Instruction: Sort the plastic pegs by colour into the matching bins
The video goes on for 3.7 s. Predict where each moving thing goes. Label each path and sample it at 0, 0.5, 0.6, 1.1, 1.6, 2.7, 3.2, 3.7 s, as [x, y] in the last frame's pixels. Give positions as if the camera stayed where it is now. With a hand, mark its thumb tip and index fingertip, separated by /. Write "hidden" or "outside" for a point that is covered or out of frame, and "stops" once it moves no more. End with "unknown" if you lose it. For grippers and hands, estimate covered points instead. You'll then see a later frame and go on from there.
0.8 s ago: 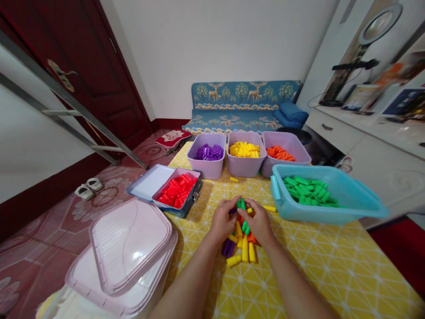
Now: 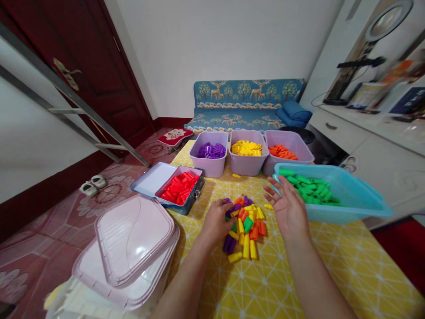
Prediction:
purple peg: hidden [235, 207] [235, 207] [228, 198] [230, 209] [235, 208] hidden hidden
bunch of orange pegs: hidden hidden hidden [238, 205] [241, 201] [281, 147] hidden hidden
left hand: [234, 218]/[237, 207] [234, 213]/[236, 206] [233, 214]/[236, 206] [229, 199]/[229, 202] [232, 211]/[238, 200] [230, 203]/[229, 192] [232, 207]/[230, 196] [233, 206]/[231, 197]
right hand: [284, 184]/[279, 179] [249, 206]/[245, 195] [247, 209]/[240, 198] [240, 206]/[237, 203] [246, 202]/[246, 200] [281, 158]/[287, 148] [239, 182]/[231, 175] [250, 187]/[249, 184]

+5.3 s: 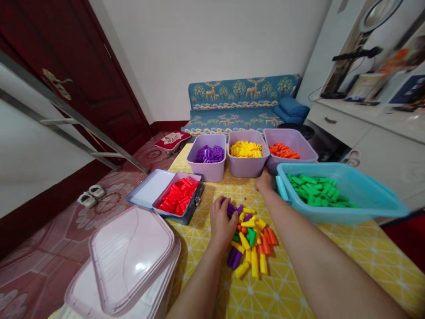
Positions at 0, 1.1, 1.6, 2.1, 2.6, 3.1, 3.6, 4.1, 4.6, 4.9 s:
left hand: [234, 213]/[231, 199] [235, 213]/[231, 200] [235, 212]/[232, 200] [238, 209]/[233, 199] [234, 197]/[236, 193] [235, 199]/[236, 194] [236, 199]/[238, 196] [236, 200]/[238, 196] [231, 197]/[234, 193] [229, 195]/[232, 192]

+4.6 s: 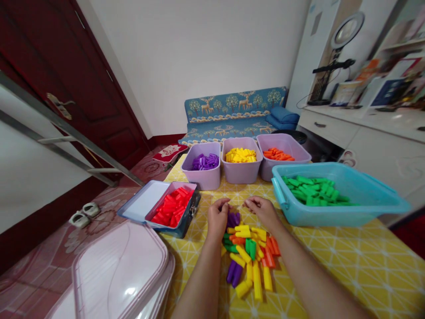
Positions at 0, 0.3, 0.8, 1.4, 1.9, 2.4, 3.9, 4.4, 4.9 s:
bunch of yellow pegs: [242, 231] [242, 231] [242, 208] [240, 204] [237, 150] hidden hidden hidden hidden
bunch of yellow pegs: hidden hidden hidden hidden hidden hidden [245, 225] [242, 219] [240, 208]
left hand: [228, 204]/[231, 200] [226, 202]/[229, 199] [235, 212]/[238, 202] [230, 200]/[234, 204] [227, 198]/[233, 206] [221, 198]/[228, 201] [222, 199]/[228, 199] [231, 203]/[235, 202] [240, 211]/[242, 214]
right hand: [245, 201]/[244, 205] [245, 235]/[235, 223] [240, 211]/[238, 204] [243, 206]/[241, 200] [244, 166]/[246, 155] [254, 265]/[254, 224] [376, 277]/[365, 249] [241, 224]/[236, 217] [243, 213]/[242, 212]

